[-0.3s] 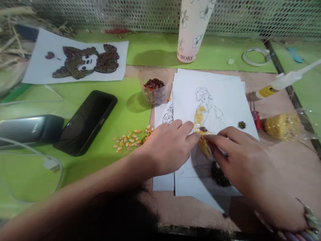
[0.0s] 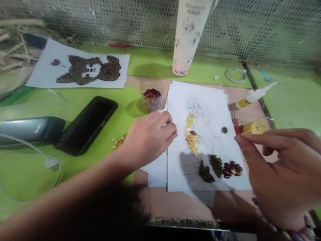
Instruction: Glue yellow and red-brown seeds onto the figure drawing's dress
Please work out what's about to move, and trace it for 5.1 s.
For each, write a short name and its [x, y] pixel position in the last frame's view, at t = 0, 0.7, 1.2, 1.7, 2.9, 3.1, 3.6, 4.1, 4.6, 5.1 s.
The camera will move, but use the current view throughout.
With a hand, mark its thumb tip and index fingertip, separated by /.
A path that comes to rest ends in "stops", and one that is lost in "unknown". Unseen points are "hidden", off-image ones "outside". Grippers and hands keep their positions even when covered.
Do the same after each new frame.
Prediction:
left hand: [175, 131]/[171, 131] [165, 170]/[162, 156] [189, 151]/[186, 146] [193, 143]/[187, 142] [189, 142]/[185, 141] stops

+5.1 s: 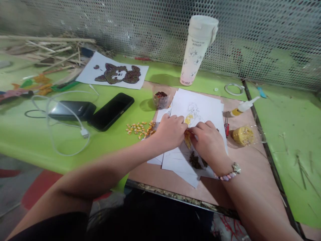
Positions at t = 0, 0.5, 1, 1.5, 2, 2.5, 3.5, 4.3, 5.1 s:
left hand: [182, 131]/[180, 132] [182, 131]/[181, 132] [182, 130]/[180, 132] [182, 130]/[180, 132] [181, 131]/[181, 133] [132, 116]/[141, 107] [147, 149]/[149, 139] [166, 108]/[159, 92] [185, 114]/[175, 94]
right hand: [192, 132]/[189, 134] [192, 132]/[189, 133] [186, 135]/[188, 139] [188, 134]/[189, 138] [189, 137]/[188, 138] [234, 148]/[227, 138] unknown

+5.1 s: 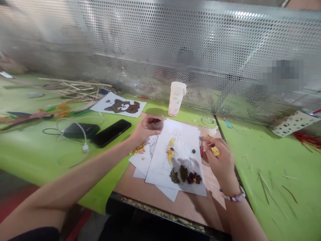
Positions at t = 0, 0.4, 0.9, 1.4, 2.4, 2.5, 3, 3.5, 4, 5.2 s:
clear plastic cup of red-brown beans: [154, 123] [168, 154] [165, 158] [166, 158] [164, 156] [164, 155] [143, 127] [142, 135] [143, 137] [143, 137]
left hand: [163, 134]/[159, 121] [168, 171]/[167, 143] [166, 171]/[166, 145] [164, 168]/[166, 147] [163, 167]/[165, 147] [163, 167]/[165, 147] [144, 136]/[142, 123] [145, 138]/[146, 129] [144, 141]/[145, 129] [145, 142]/[147, 130]
right hand: [206, 145]/[202, 140] [180, 151]/[174, 152] [166, 154]/[165, 153] [166, 150]/[164, 149] [164, 148]/[161, 152] [163, 146]/[161, 150] [172, 150]/[173, 151] [168, 150]/[167, 152] stops

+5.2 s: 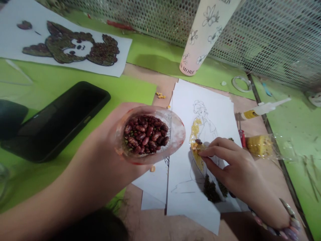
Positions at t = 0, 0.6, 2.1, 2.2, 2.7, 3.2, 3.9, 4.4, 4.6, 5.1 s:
clear plastic cup of red-brown beans: [148, 135] [149, 135] [165, 164] [166, 165] [164, 179] [165, 175] [169, 161] stops
left hand: [157, 151]/[158, 119] [157, 152]/[155, 120] [164, 190]/[168, 138] [162, 190]/[171, 141] [164, 198]/[173, 150] [166, 195]/[174, 152] [165, 183]/[170, 142] [162, 176]/[170, 138] stops

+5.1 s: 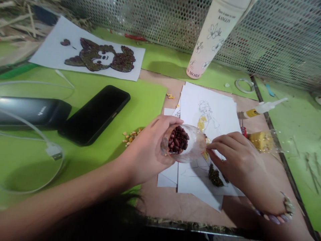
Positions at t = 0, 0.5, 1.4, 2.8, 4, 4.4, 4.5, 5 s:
clear plastic cup of red-brown beans: [182, 142] [182, 142] [182, 142] [181, 141] [187, 154] [186, 159] stops
left hand: [178, 155]/[182, 125] [180, 156]/[182, 126] [178, 155]/[181, 127] [176, 155]/[181, 126] [184, 171]/[190, 135] [184, 173]/[192, 138] [183, 172]/[193, 138] [184, 171]/[195, 141]
right hand: [210, 148]/[208, 151] [208, 148]/[208, 153] [208, 148]/[208, 154] [211, 151]/[206, 151] [213, 162]/[203, 164] [196, 149]/[192, 157] [196, 148]/[188, 154] [186, 150]/[185, 154]

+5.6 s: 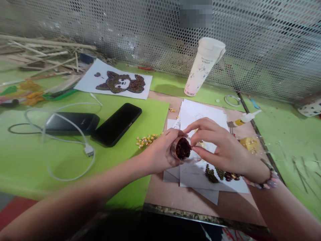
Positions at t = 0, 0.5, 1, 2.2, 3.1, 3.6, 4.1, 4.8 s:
clear plastic cup of red-brown beans: [185, 149] [181, 141] stops
left hand: [188, 163]/[186, 143] [181, 152]/[181, 132] stops
right hand: [195, 145]/[193, 150] [200, 145]/[200, 149] [200, 145]/[200, 149] [200, 149]/[200, 152] [199, 145]/[201, 148] [198, 146]/[201, 150] [203, 151]/[203, 153] [202, 150]/[203, 152]

